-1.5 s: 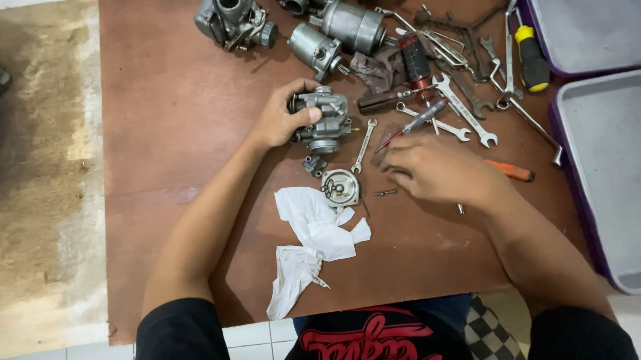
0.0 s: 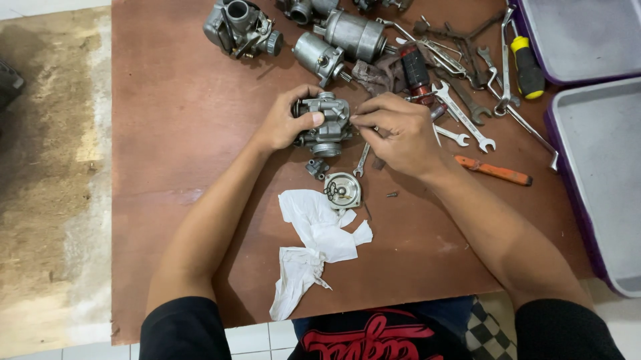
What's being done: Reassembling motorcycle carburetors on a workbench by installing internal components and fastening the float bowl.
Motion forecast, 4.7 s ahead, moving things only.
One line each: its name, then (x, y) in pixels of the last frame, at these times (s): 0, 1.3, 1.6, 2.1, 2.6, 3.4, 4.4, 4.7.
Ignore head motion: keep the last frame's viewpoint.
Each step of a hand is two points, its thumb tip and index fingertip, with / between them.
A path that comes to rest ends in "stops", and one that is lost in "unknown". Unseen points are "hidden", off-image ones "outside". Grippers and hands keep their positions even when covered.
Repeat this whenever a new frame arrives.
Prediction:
grey metal carburetor body: (327, 124) (329, 125) (328, 125) (334, 125) (341, 125) stops
small metal screw: (393, 194) (396, 195) (391, 162) (370, 102) (347, 83) (342, 93) hidden hidden
left hand: (325, 120)/(329, 96) (326, 121)/(329, 97) (325, 121)/(329, 96) (330, 138)/(333, 100) (338, 145)/(337, 104) stops
right hand: (362, 123)/(353, 124) (405, 201)/(398, 194) (399, 167)/(401, 163) (383, 114)/(375, 104) (359, 89)/(354, 89) (350, 94)/(343, 98) (397, 71)/(386, 70) (416, 105)/(408, 91)

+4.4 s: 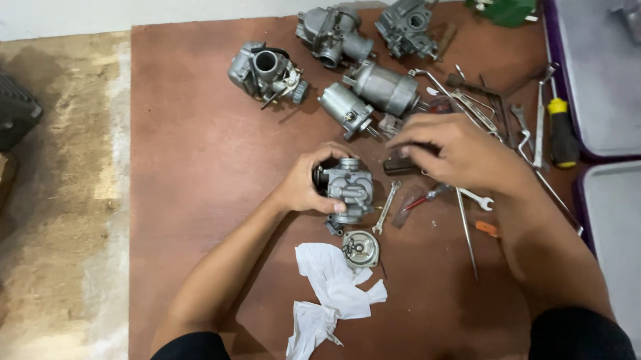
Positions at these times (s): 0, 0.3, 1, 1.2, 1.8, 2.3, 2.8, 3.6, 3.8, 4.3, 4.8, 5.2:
dark brown handled screwdriver: (404, 165) (405, 165) (396, 145) (383, 154) (372, 169) (359, 190) (364, 169) (365, 166) (368, 166) (365, 162) stops
right hand: (406, 152)/(395, 149) (424, 171)/(416, 156) (398, 166)/(405, 112) (385, 172)/(384, 124) (372, 186)/(365, 152) (359, 196)/(347, 182) (362, 193)/(347, 181) (363, 181)/(345, 179) (362, 187)/(349, 177) (364, 184)/(345, 174) (363, 186)/(351, 173) (367, 188)/(348, 168)

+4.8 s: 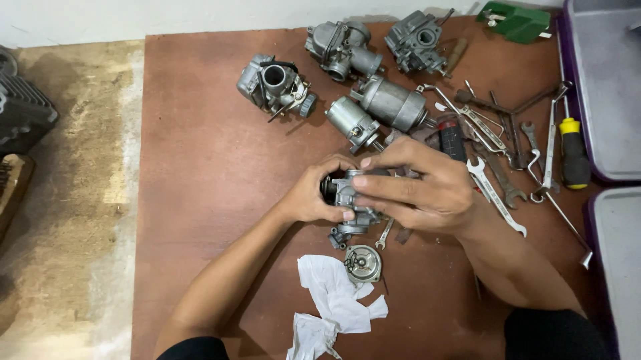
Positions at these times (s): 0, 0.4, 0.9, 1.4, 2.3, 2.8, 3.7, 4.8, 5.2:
dark brown handled screwdriver: (378, 174) (373, 171) (375, 181) (374, 183) (372, 193) (372, 185) (375, 197) (369, 193) (366, 199)
left hand: (354, 220)/(354, 179) (353, 223)/(351, 178) (352, 220)/(354, 178) (352, 218)/(352, 177) (347, 213)/(356, 173) (347, 211)/(353, 175) (343, 206)/(352, 169) stops
right hand: (369, 198)/(357, 186) (373, 201)/(354, 182) (365, 206)/(353, 191) (368, 203)/(352, 199) (375, 194)/(361, 183) (377, 189)/(356, 164) (367, 195)/(351, 179) (366, 199)/(350, 177) (362, 201)/(346, 187)

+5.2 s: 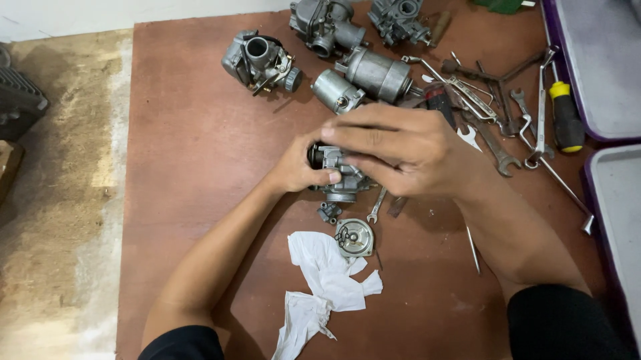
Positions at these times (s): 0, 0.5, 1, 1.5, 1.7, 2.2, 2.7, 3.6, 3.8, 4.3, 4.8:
grey metal carburetor body: (340, 172) (342, 175) (342, 175) (338, 170) (340, 172) (341, 169) (331, 167) (331, 157) (329, 159) (332, 166) (331, 184)
dark brown handled screwdriver: (353, 152) (355, 152) (361, 156) (368, 159) (364, 131) (356, 139) (354, 170) (351, 185) (345, 170) hidden hidden
right hand: (350, 157)/(330, 136) (341, 157)/(332, 135) (340, 160)/(330, 142) (344, 162)/(330, 135) (342, 156)/(328, 138) (347, 152)/(342, 121) (350, 181)/(341, 157) (348, 205)/(325, 207) (339, 200)/(316, 190) (339, 194)/(317, 176) (345, 194)/(319, 176)

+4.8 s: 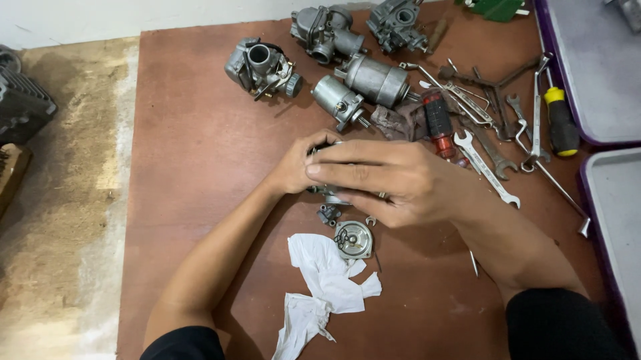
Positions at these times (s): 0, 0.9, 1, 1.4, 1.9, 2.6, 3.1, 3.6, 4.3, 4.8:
grey metal carburetor body: (333, 188) (332, 164) (333, 167) (332, 163) (331, 161) (330, 187) (329, 187) (332, 165) stops
left hand: (336, 183)/(343, 150) (337, 177)/(345, 148) (337, 178)/(343, 151) (337, 174)/(345, 149) (336, 179)/(345, 148) (334, 184)/(344, 146) (335, 180)/(344, 145) (340, 172)/(343, 150) (334, 170)/(344, 147) (333, 172)/(343, 148)
right hand: (345, 194)/(319, 176) (331, 200)/(318, 181) (346, 194)/(315, 180) (332, 195)/(319, 180) (328, 193)/(319, 173) (341, 190)/(315, 171) (340, 189)/(314, 172) (339, 191)/(310, 176) (331, 192)/(313, 174) (329, 197)/(314, 178)

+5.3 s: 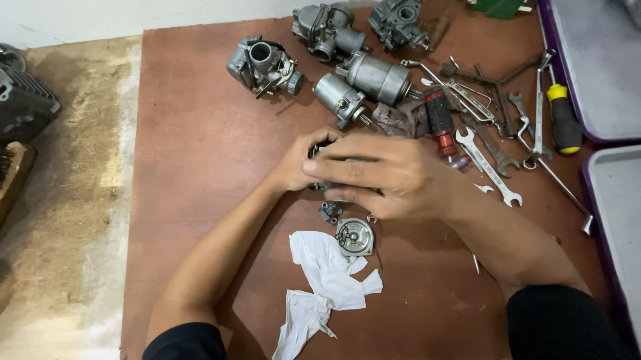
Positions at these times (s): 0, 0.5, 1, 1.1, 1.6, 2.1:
grey metal carburetor body: (329, 184) (327, 187) (331, 188) (332, 162) (330, 161) (335, 149)
right hand: (331, 193)/(313, 172) (342, 194)/(314, 180) (344, 192)/(311, 177) (332, 197)/(314, 182) (336, 202)/(311, 180) (350, 187)/(312, 183)

